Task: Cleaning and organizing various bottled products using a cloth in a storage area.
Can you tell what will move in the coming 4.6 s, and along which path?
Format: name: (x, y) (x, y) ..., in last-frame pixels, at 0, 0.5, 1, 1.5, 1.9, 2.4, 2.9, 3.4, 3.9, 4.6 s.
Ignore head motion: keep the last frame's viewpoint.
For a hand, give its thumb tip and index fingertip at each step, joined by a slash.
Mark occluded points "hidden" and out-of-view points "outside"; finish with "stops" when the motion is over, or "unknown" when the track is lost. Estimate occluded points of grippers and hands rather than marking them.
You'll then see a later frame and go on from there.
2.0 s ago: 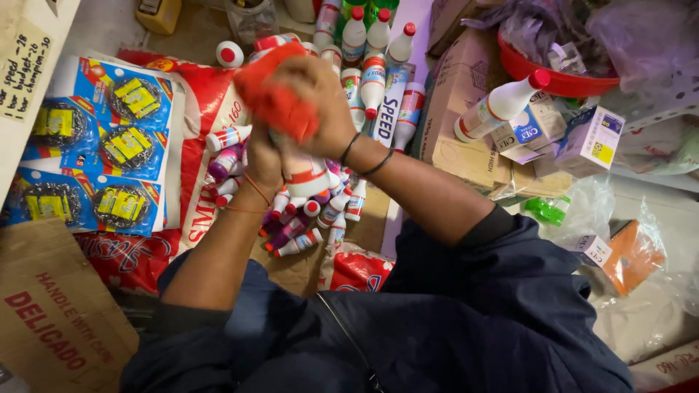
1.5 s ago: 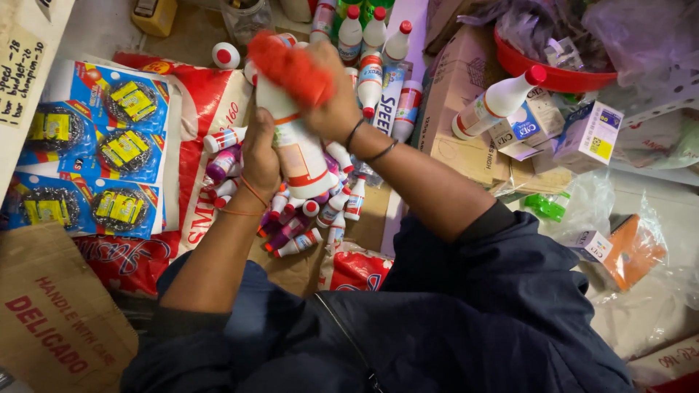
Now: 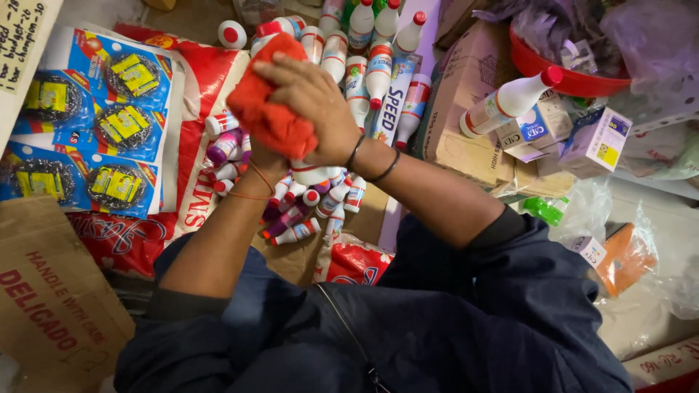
white Zonrox bleach bottle with red cap: (297, 126) (298, 113) (301, 118) (308, 122) (292, 124) (295, 118) (294, 119) (291, 107) (293, 121) (295, 129)
red cloth: (270, 100) (328, 51) (311, 57) (319, 59) (279, 89) (293, 88) (274, 97) (288, 90) (304, 73) (296, 74)
left hand: (274, 99)/(290, 89) (294, 104)/(291, 90) (279, 100)/(289, 82) (277, 103)/(301, 98) (269, 99)/(298, 90) (274, 100)/(301, 91) (287, 106)/(304, 94) (285, 104)/(300, 93) (274, 103)/(294, 94) (283, 104)/(307, 90)
right hand: (268, 135)/(269, 98) (312, 67)/(310, 53) (301, 80)/(301, 42) (304, 81)/(311, 41) (275, 122)/(285, 78) (286, 111)/(300, 79) (276, 136)/(262, 86) (276, 118)/(280, 69) (289, 99)/(308, 50) (275, 107)/(297, 41)

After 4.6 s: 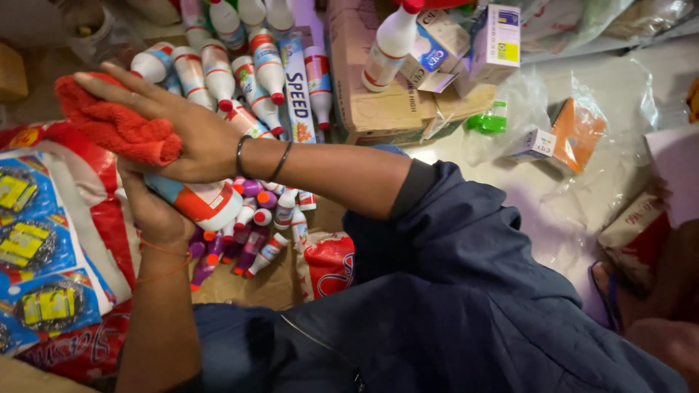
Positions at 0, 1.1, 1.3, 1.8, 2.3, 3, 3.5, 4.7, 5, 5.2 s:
white Zonrox bleach bottle with red cap: (164, 175) (159, 159) (161, 155) (151, 157) (153, 177) (169, 190) (204, 184) (212, 211) (203, 224) (198, 211)
red cloth: (118, 122) (136, 81) (133, 85) (132, 86) (114, 107) (102, 180) (172, 104) (201, 147) (187, 180) (198, 169)
left hand: (129, 159)/(152, 127) (150, 160)/(133, 128) (129, 156)/(150, 135) (122, 164)/(137, 132) (105, 183)/(130, 146) (129, 180)/(109, 154) (214, 196)/(202, 160) (231, 215)/(218, 196) (218, 214)/(196, 183) (234, 217)/(193, 186)
right hand: (122, 167)/(86, 88) (131, 111)/(121, 92) (128, 122)/(119, 94) (131, 121)/(117, 94) (116, 142)/(104, 119) (111, 192)/(63, 161) (163, 128)/(147, 114) (180, 161)/(178, 147) (190, 216)/(162, 164) (194, 201)/(187, 164)

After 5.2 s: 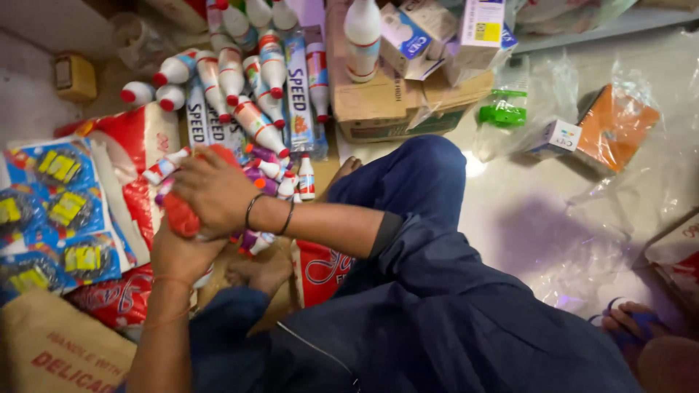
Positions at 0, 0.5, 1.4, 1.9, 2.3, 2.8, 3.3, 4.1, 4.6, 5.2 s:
white Zonrox bleach bottle with red cap: (192, 235) (223, 259) (219, 232) (217, 244) (212, 250) (233, 235) (226, 233) (203, 229) (214, 243) (213, 243)
red cloth: (191, 196) (209, 229) (194, 206) (196, 234) (191, 238) (227, 202) (274, 206) (167, 196) (174, 240) (191, 195)
left hand: (228, 241)/(187, 209) (244, 239)/(216, 215) (241, 242)/(203, 234) (240, 241)/(209, 221) (230, 243)/(205, 231) (252, 241)/(215, 231) (240, 239)/(203, 219) (229, 232)/(184, 219) (221, 235)/(195, 225) (236, 248)/(200, 222)
right hand: (187, 230)/(180, 192) (220, 251)/(180, 220) (193, 223)/(213, 207) (208, 255)/(171, 221) (195, 257)/(165, 230) (200, 223)/(226, 205) (224, 203)/(231, 204) (151, 213)/(137, 201) (178, 257)/(141, 239) (192, 180)/(190, 180)

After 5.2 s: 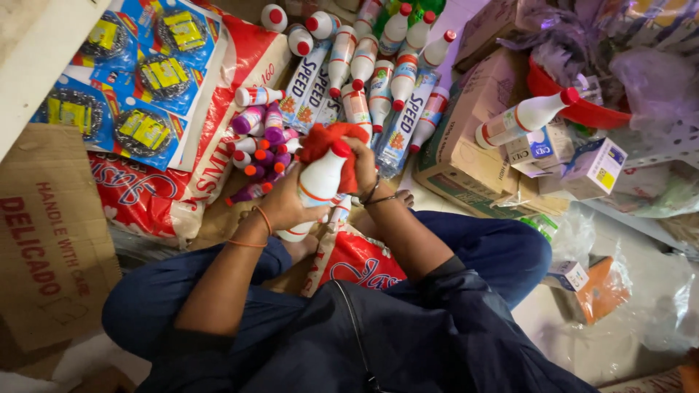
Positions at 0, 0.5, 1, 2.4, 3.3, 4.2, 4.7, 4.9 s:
white Zonrox bleach bottle with red cap: (315, 190) (308, 177) (305, 177) (293, 161) (302, 178) (292, 167) (300, 174) (291, 164)
red cloth: (333, 144) (344, 134) (338, 136) (323, 159) (338, 141) (323, 143) (333, 141) (338, 139)
left hand: (332, 208)/(314, 167) (318, 201)/(302, 163) (315, 202)/(294, 160) (307, 185)/(284, 153) (313, 198)/(303, 158) (286, 161)/(294, 154) (300, 171)/(303, 161) (279, 157)/(296, 163)
right hand: (344, 135)/(342, 134) (342, 140)/(325, 140) (346, 133)/(335, 126) (312, 166)/(318, 148) (335, 141)/(326, 133) (314, 151)/(316, 134) (321, 141)/(316, 131) (330, 142)/(330, 130)

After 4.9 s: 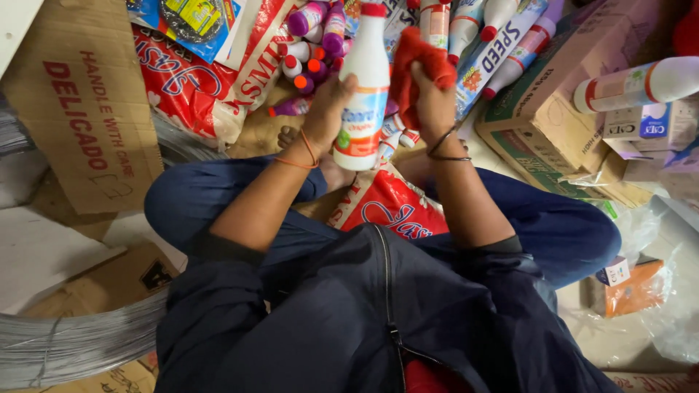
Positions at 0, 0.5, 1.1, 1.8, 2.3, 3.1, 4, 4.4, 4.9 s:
white Zonrox bleach bottle with red cap: (364, 93) (354, 89) (350, 92) (352, 91) (344, 84) (353, 92) (337, 56) (343, 87) (355, 97)
red cloth: (422, 71) (413, 77) (369, 91) (390, 58) (376, 90) (388, 58) (354, 144) (366, 59) (383, 88)
left hand: (353, 82)/(368, 92) (342, 73)/(359, 70) (342, 77)/(346, 55) (337, 70)/(354, 75) (331, 63)/(345, 55) (337, 70)/(356, 64) (316, 59)/(319, 36) (328, 69)/(338, 68) (351, 78)/(362, 68)
right hand: (412, 73)/(415, 57) (425, 72)/(427, 62) (344, 117)/(360, 62) (369, 73)/(367, 43) (358, 98)/(367, 63) (372, 73)/(368, 44) (339, 160)/(349, 125) (349, 78)/(363, 33) (360, 98)/(360, 63)

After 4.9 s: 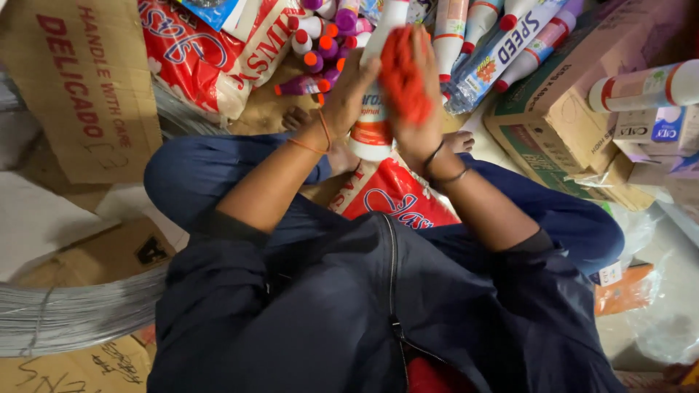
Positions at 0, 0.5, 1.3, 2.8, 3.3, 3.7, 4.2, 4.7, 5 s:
white Zonrox bleach bottle with red cap: (375, 85) (345, 48) (375, 64) (379, 99) (370, 81) (342, 46) (359, 54) (375, 79) (356, 51)
red cloth: (405, 76) (357, 132) (382, 105) (420, 52) (391, 72) (347, 138) (364, 93) (402, 46) (362, 121)
left hand: (373, 64)/(383, 55) (316, 38)/(333, 28) (348, 67)/(367, 60) (367, 81)/(379, 65) (340, 77)/(355, 61) (324, 56)/(347, 43) (335, 56)/(359, 56) (349, 79)/(370, 74) (344, 63)/(348, 45)
right hand: (381, 86)/(383, 49) (343, 149)/(358, 106) (364, 118)/(374, 78) (391, 73)/(426, 25) (365, 95)/(388, 37) (330, 157)/(340, 116) (345, 109)/(368, 65) (378, 71)/(394, 28) (350, 137)/(368, 86)

